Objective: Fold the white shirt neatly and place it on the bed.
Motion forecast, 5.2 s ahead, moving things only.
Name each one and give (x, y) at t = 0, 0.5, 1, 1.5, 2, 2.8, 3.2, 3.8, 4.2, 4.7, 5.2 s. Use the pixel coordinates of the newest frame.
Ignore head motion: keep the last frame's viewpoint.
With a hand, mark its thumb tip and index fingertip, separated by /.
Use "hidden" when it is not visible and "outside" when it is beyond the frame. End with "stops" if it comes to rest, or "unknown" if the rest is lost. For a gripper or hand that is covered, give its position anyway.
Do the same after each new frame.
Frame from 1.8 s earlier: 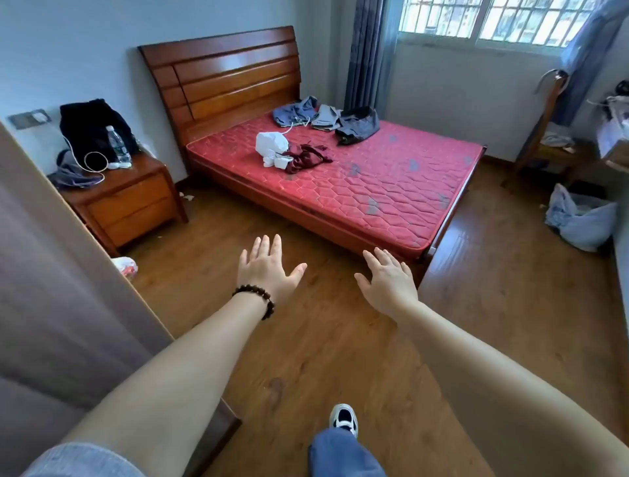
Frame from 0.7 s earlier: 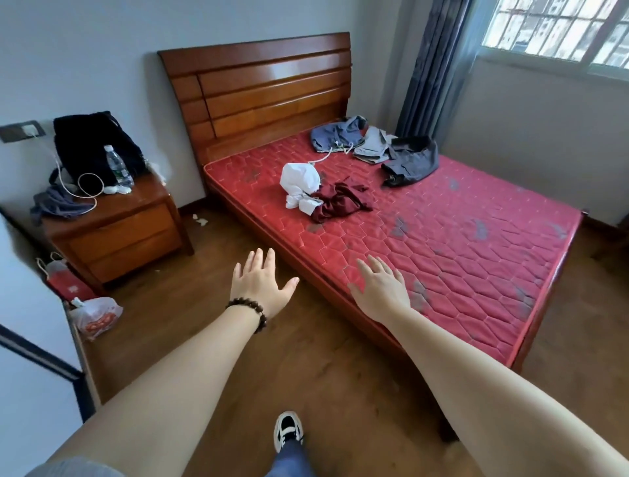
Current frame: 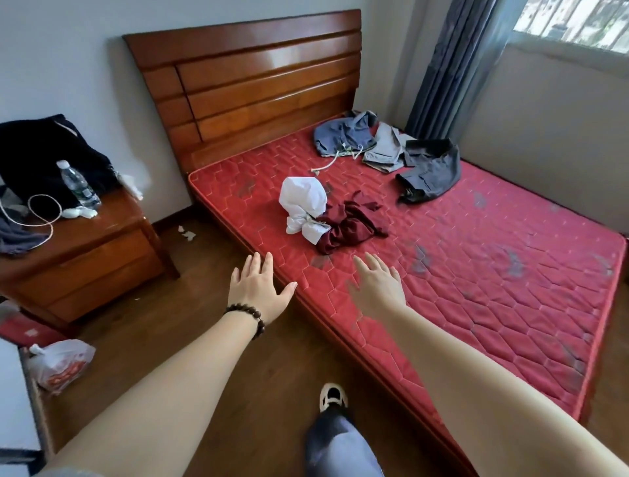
white button-up shirt: (303, 204) (303, 204) (303, 204) (303, 204) (304, 205) (300, 147) (308, 89) (322, 90) (309, 70) (308, 55) (325, 48)
left hand: (293, 278)/(266, 248) (301, 203)/(279, 186) (304, 187)/(285, 176) (297, 215)/(283, 204) (291, 225)/(294, 226) (278, 115)/(279, 125) (321, 45)/(316, 43) (317, 3)/(310, 13) outside outside outside
right hand: (349, 275)/(355, 252) (348, 205)/(353, 192) (339, 188)/(341, 180) (320, 216)/(320, 205) (316, 223)/(311, 219) (320, 118)/(321, 119) (323, 25)/(331, 25) (320, 33)/(327, 35) outside outside outside

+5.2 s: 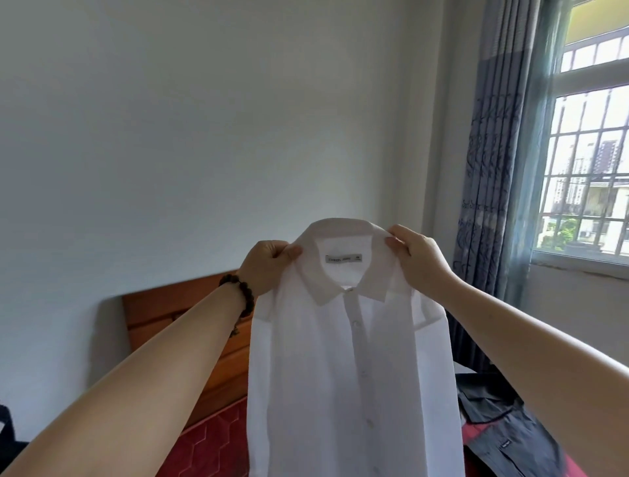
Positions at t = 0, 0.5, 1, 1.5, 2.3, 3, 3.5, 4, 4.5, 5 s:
white button-up shirt: (349, 364) (357, 351) (342, 347) (340, 354) (360, 350) (357, 338) (351, 338) (337, 341) (339, 347) (352, 351)
left hand: (302, 245)/(283, 268) (316, 249)/(277, 246) (287, 217)/(283, 232) (282, 245)/(278, 266) (308, 262)/(314, 261) (320, 270)/(308, 273) (351, 233)/(340, 256) (342, 249)/(337, 262) (345, 263)/(352, 270) (351, 262)/(337, 237)
right hand: (389, 236)/(385, 248) (414, 245)/(430, 247) (415, 221)/(416, 237) (414, 241)/(408, 251) (398, 244)/(393, 244) (390, 251)/(393, 253) (361, 235)/(374, 245) (359, 218)/(342, 245) (356, 256)/(354, 234) (367, 248)/(369, 247)

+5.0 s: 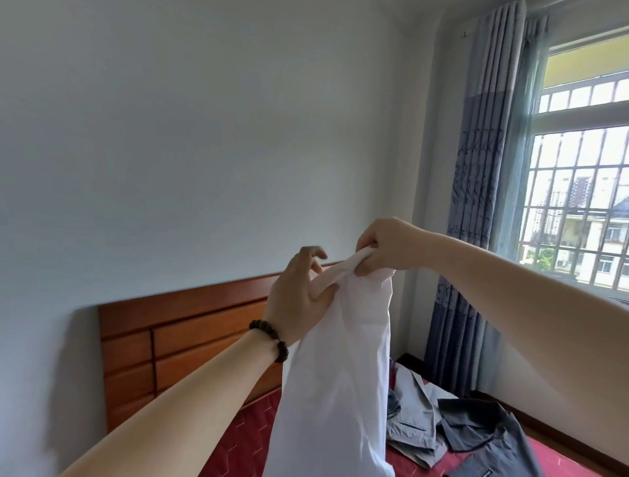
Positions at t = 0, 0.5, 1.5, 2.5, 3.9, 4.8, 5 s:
white button-up shirt: (337, 374) (359, 381) (359, 376) outside outside outside outside
left hand: (340, 282)/(327, 258) (349, 311)/(352, 306) (338, 336)/(325, 335) (486, 471)/(471, 450) outside outside outside
right hand: (356, 270)/(359, 268) (381, 272)/(377, 267) (388, 255)/(389, 257) (527, 312)/(539, 311) outside outside outside

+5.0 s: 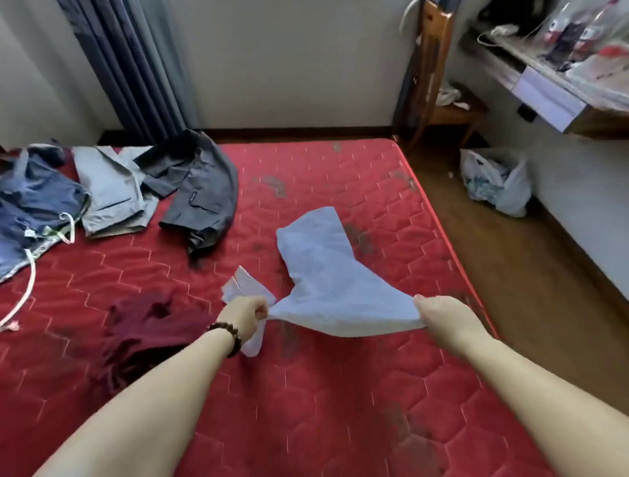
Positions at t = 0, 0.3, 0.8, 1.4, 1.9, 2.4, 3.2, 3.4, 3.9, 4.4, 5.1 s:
white button-up shirt: (334, 285) (331, 346) (336, 382) (337, 369) stops
left hand: (257, 316)/(265, 318) (276, 409)/(278, 409) (284, 471)/outside (343, 430)/(338, 401) (328, 344)/(322, 323) (317, 294)/(311, 277) (317, 295)/(309, 278) (316, 294)/(310, 278) (353, 386)/(346, 371) outside/(359, 443) (304, 459)/(287, 426)
right hand: (437, 316)/(422, 307) (434, 443)/(397, 412) outside (347, 433)/(346, 402) (339, 346)/(337, 325) (324, 301)/(322, 284) (323, 304)/(323, 287) (330, 319)/(334, 299) (358, 379)/(360, 359) (378, 472)/(380, 443) outside/(330, 449)

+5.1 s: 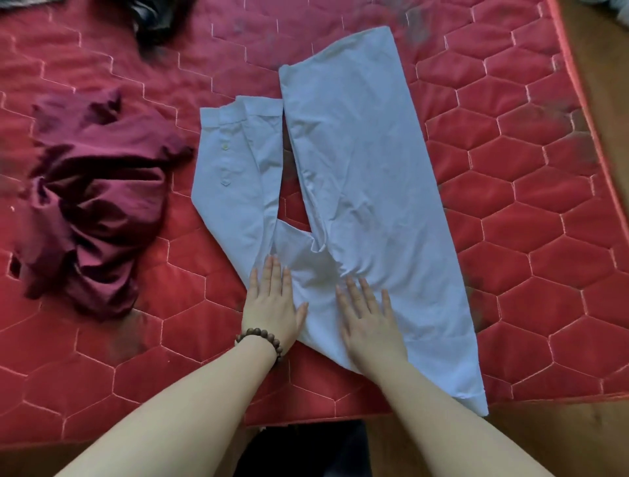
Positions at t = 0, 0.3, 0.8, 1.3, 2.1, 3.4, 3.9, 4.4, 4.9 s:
white button-up shirt: (369, 226) (369, 226) (385, 226) (385, 222) (379, 220) (374, 232) (369, 230) (363, 225) (368, 233)
left hand: (306, 295)/(284, 260) (275, 241)/(268, 216) (238, 201)/(233, 173) (161, 247)/(150, 215) (142, 134)/(147, 143) (59, 169)/(65, 169) (55, 169)/(49, 168) (44, 180)/(38, 174) (71, 175)/(67, 196)
right hand: (343, 318)/(341, 287) (286, 262)/(278, 233) (241, 194)/(236, 167) (171, 236)/(174, 216) (162, 182)/(168, 180) (210, 292)/(232, 256) (177, 275)/(190, 243) (126, 219)/(136, 189) (199, 244)/(207, 215)

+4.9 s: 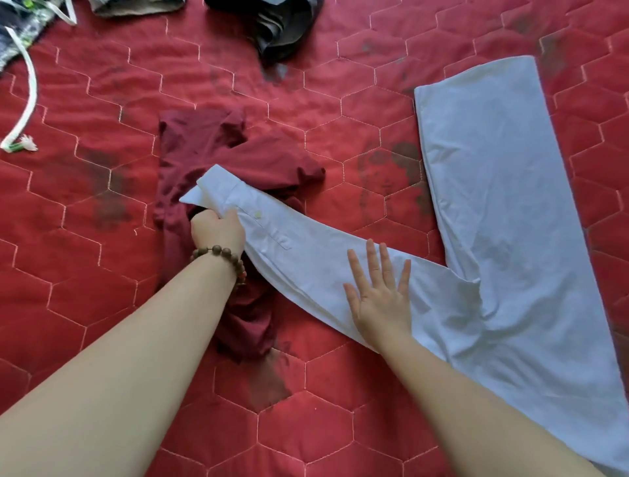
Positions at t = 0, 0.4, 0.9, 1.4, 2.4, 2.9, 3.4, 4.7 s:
white button-up shirt: (496, 270) (518, 281) (604, 269) (576, 267) (535, 264) (525, 254) (526, 254) (508, 258)
left hand: (228, 206)/(228, 230) (259, 179)/(267, 174) (518, 209)/(514, 143) (471, 360)/(472, 299) (484, 285)/(477, 244) (468, 285)/(473, 259) (464, 277)/(455, 277) (568, 323)/(563, 281)
right hand: (350, 283)/(354, 251) (348, 306)/(369, 269) (519, 150)/(487, 149) outside (589, 301)/(599, 316) (514, 342)/(507, 338) (527, 352)/(516, 343) outside

